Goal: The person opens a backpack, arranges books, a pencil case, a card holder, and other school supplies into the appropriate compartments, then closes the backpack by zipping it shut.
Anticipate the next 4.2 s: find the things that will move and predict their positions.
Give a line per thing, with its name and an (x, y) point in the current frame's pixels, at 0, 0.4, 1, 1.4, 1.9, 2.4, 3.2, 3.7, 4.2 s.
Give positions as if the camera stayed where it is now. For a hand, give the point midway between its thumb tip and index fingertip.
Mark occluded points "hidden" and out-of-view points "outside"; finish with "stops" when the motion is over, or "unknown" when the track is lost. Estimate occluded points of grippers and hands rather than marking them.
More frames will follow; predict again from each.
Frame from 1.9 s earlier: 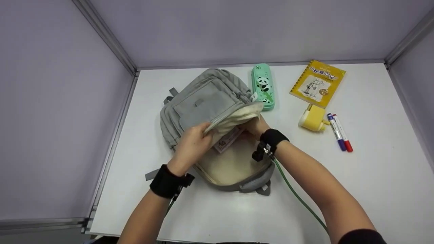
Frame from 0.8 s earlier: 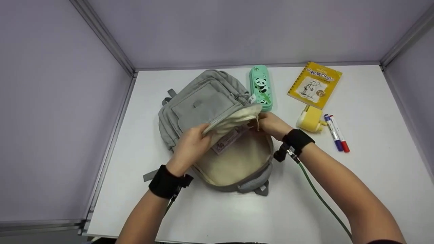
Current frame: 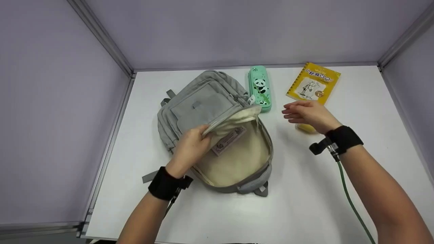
right hand: (286, 107) (315, 94) (331, 95) (322, 103) (320, 102) (319, 100) (328, 91) (332, 94) (332, 93)

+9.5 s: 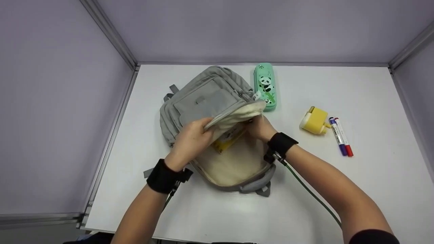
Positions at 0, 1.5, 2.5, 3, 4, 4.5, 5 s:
left hand: (216, 124) (243, 153) (254, 168) (198, 149) (180, 155) (182, 157) (183, 161)
right hand: (245, 118) (268, 128) (273, 134) (260, 125) (190, 149) (186, 148) (185, 148)

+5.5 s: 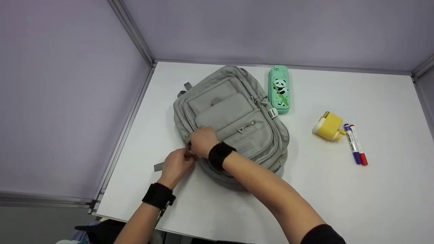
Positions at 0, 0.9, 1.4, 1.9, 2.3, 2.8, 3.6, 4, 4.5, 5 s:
left hand: (193, 158) (211, 185) (213, 184) (217, 185) (210, 176) (216, 172) (216, 172) (218, 174) (238, 175) (236, 178)
right hand: (195, 144) (197, 140) (204, 153) (216, 182) (218, 177) (219, 178) (247, 176) (249, 178) (245, 181) (244, 179)

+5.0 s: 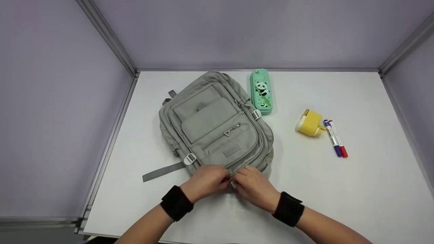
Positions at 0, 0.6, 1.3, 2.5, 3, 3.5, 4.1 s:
left hand: (226, 181) (226, 182) (227, 182) (264, 156) (264, 154) (263, 157) (253, 165)
right hand: (234, 181) (254, 174) (274, 153) (271, 155) (272, 154) (273, 149) (271, 142)

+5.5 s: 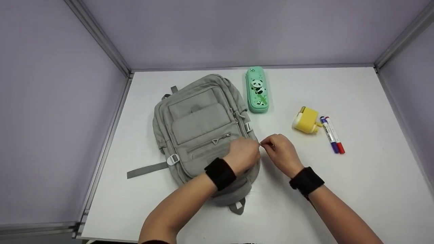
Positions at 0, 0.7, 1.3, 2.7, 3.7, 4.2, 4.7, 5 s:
left hand: (254, 151) (250, 150) (248, 153) (251, 155) (233, 121) (232, 117) stops
right hand: (262, 143) (259, 136) (256, 124) (256, 119) (236, 115) (238, 115) (240, 116) (242, 120)

